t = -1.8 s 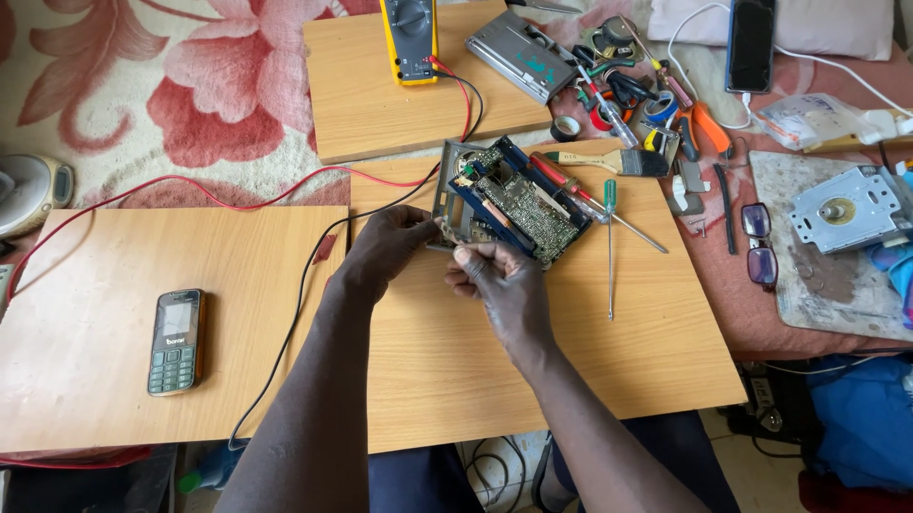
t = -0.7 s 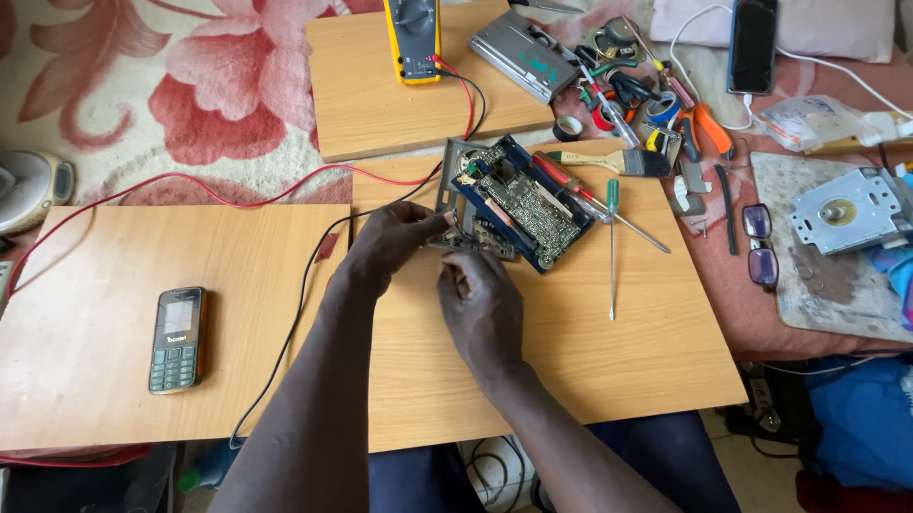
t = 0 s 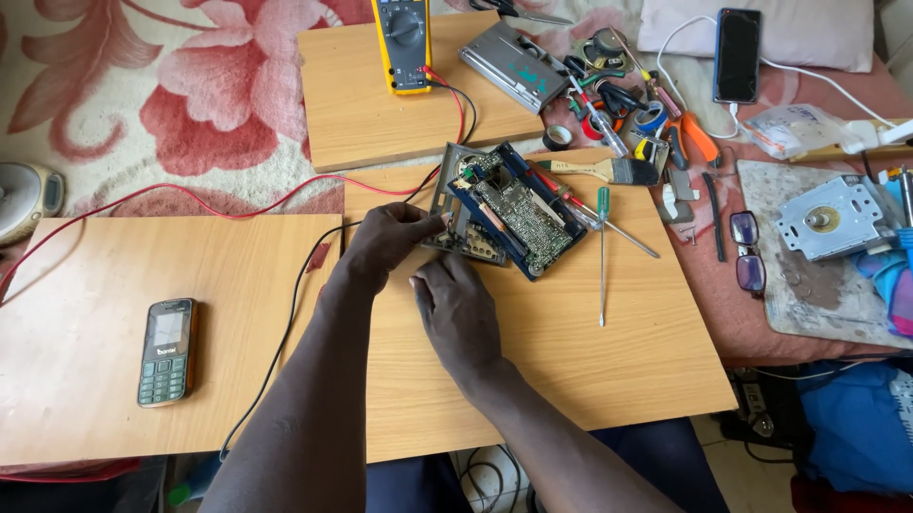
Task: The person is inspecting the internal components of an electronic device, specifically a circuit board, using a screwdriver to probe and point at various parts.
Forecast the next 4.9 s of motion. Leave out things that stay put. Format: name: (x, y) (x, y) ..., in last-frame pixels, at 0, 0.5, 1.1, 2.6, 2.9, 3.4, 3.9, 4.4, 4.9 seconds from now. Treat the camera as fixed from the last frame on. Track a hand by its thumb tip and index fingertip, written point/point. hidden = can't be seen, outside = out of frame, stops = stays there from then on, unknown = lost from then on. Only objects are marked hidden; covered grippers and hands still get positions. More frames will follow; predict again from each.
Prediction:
left hand: (454, 221)/(434, 226) (453, 223)/(434, 227) (451, 223)/(432, 227) (451, 226)/(437, 232) (446, 223)/(441, 234) (440, 224)/(437, 233) (445, 240)/(435, 234) (445, 242)/(435, 235) (433, 236)/(435, 235)
right hand: (417, 279)/(419, 273) (420, 291)/(427, 280) (453, 273)/(451, 260) (444, 255)/(444, 248) (440, 254)/(438, 248) (442, 270)/(435, 258) (460, 267)/(463, 237) (460, 268)/(454, 253) (457, 273)/(445, 253)

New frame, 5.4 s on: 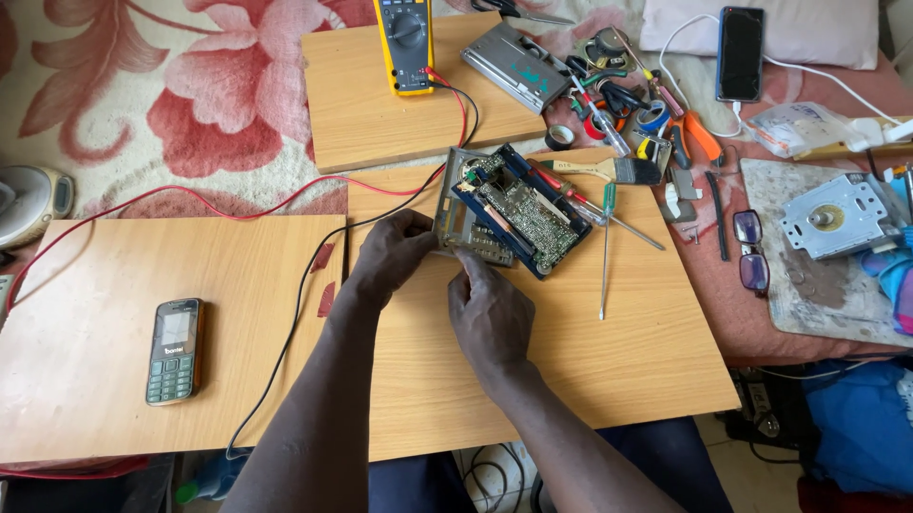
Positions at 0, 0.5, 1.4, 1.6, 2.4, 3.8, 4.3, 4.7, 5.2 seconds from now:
left hand: (449, 240)/(443, 230) (450, 241)/(435, 222) (451, 256)/(448, 253) (443, 264)/(448, 257) stops
right hand: (466, 272)/(456, 251) (466, 273)/(456, 254) (489, 264)/(478, 254) (480, 249)/(474, 240) (460, 240)/(466, 246) (460, 241)/(461, 242) (467, 249)/(452, 238) (477, 245)/(463, 232) (530, 225)/(540, 197)

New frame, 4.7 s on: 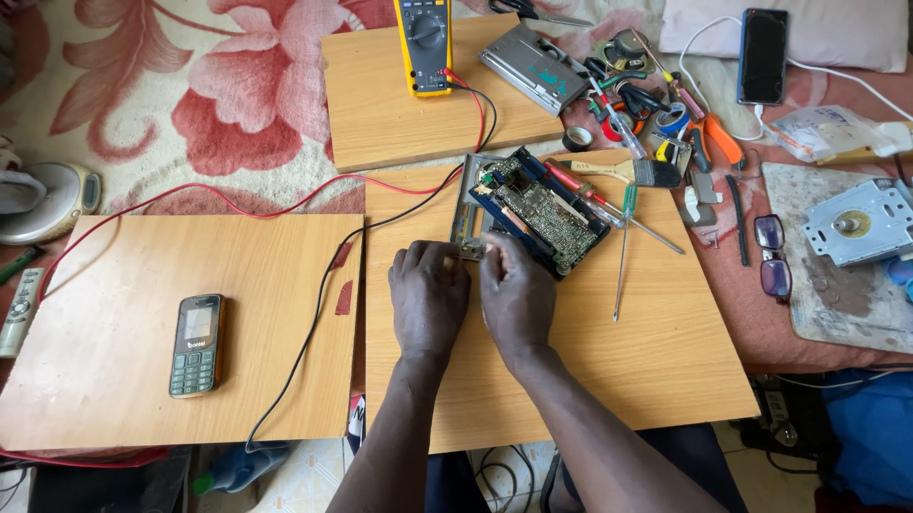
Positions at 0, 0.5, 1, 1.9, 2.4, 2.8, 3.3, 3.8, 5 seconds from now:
circuit board in dark blue frame: (539, 211) (539, 211) (535, 208) (525, 195) (520, 184) (509, 185) (497, 199) (469, 219) (450, 220)
grey radio casing with speaker: (476, 217) (484, 224) (486, 221) (495, 222) (496, 215) (496, 215) (484, 239) (484, 239) (504, 247)
left hand: (456, 265)/(458, 255) (453, 265)/(458, 257) (453, 266)/(459, 258) (454, 269)/(459, 259) (462, 272)/(459, 264) (475, 277)/(458, 269) (442, 224)/(449, 217) (435, 213)/(450, 210) (424, 221)/(431, 212)
right hand: (492, 247)/(479, 234) (546, 228)/(557, 200) (516, 244)/(572, 174) (518, 236)/(551, 178) (525, 199)/(540, 182) (513, 195)/(530, 178) (484, 232)/(528, 184) (503, 212)/(528, 199) (526, 265)/(530, 263)

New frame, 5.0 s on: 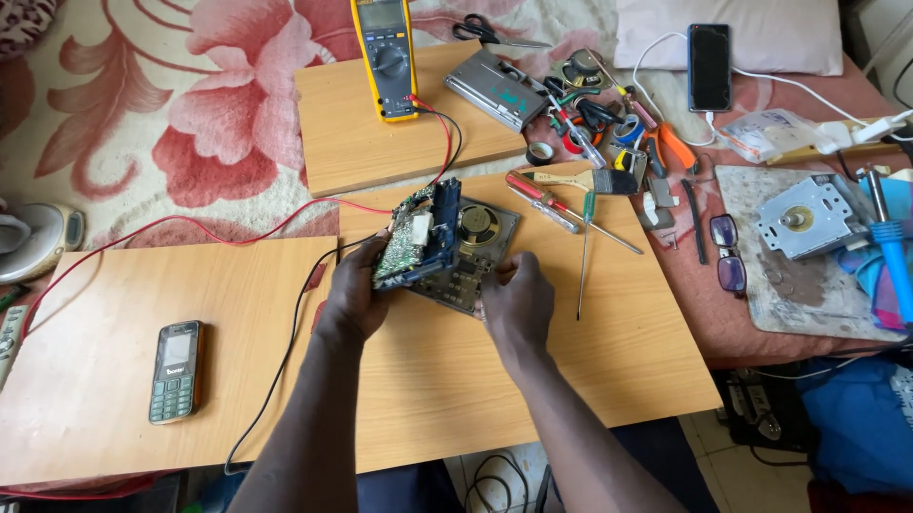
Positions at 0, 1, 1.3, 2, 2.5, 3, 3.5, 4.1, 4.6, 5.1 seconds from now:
circuit board in dark blue frame: (419, 237) (422, 230) (417, 229) (426, 213) (426, 213) (431, 224) (448, 227) (458, 244) (451, 227) (454, 228)
grey radio casing with speaker: (468, 259) (471, 255) (468, 256) (463, 260) (461, 261) (474, 264) (480, 268) (488, 291) (480, 278) (482, 274)
left hand: (393, 239)/(400, 230) (396, 225)/(398, 228) (384, 225)/(385, 229) (378, 205)/(381, 210) (398, 208)/(358, 202) (397, 238)/(347, 226) (406, 243)/(377, 232) (411, 250)/(387, 237) (416, 245)/(372, 226) (442, 283)/(418, 253)
right hand: (490, 275)/(495, 273) (522, 257)/(512, 240) (510, 260)/(507, 245) (504, 286)/(512, 271) (500, 286)/(504, 280) (514, 267)/(521, 273) (525, 269)/(532, 279) (530, 285)/(539, 300) (519, 277)/(527, 300) (504, 279)/(520, 303)

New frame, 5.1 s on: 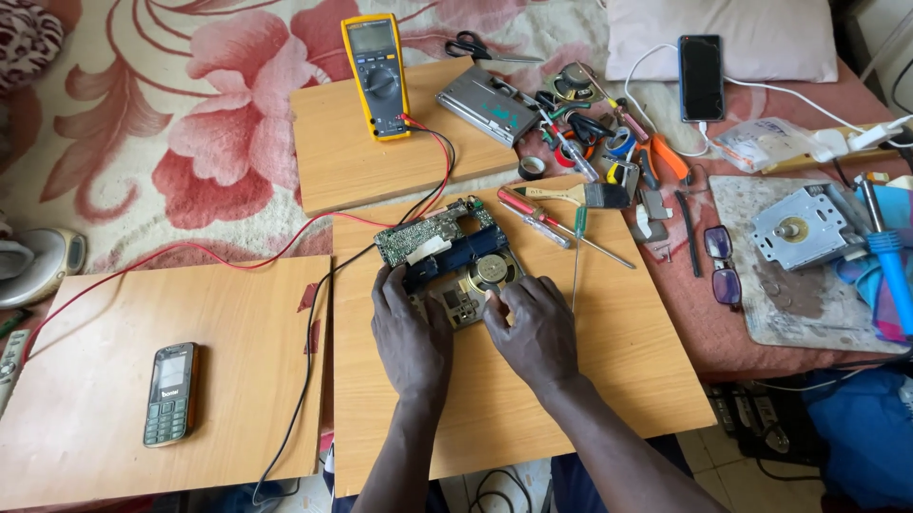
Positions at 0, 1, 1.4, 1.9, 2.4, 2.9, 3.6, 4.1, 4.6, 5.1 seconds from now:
green-handled screwdriver: (576, 256) (576, 256) (576, 256) (576, 256) (574, 249) (598, 252) (586, 265) (599, 265) stops
left hand: (430, 299)/(404, 269) (473, 310)/(453, 283) (473, 309)/(455, 289) (479, 308)/(456, 291) (491, 313)/(461, 292) (492, 311)/(465, 285) stops
right hand: (490, 294)/(507, 319) (473, 285)/(506, 261) (470, 282)/(502, 262) (563, 280)/(586, 265) (565, 271)/(572, 269) (549, 266)/(560, 261) (539, 268)/(548, 269) (548, 262)/(557, 265) (552, 255)/(557, 261) (553, 255)/(560, 261)

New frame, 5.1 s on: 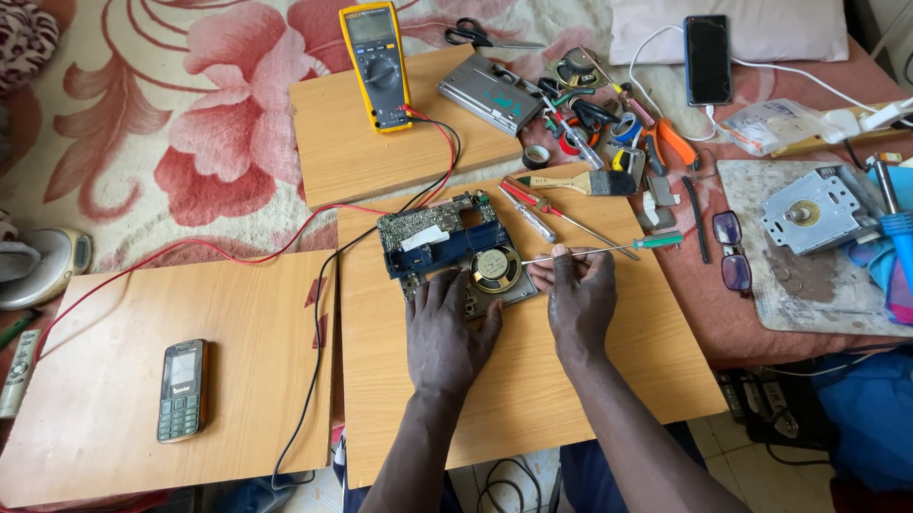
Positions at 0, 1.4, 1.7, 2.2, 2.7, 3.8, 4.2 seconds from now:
green-handled screwdriver: (606, 251) (587, 254) (603, 253) (589, 250) (603, 253) (575, 250) (602, 248)
right hand: (559, 245)/(566, 250) (543, 254)/(552, 256) (552, 254)/(562, 255) (545, 255)/(551, 256) (550, 254)/(560, 253) (538, 257)/(544, 257) (551, 252)/(560, 251)

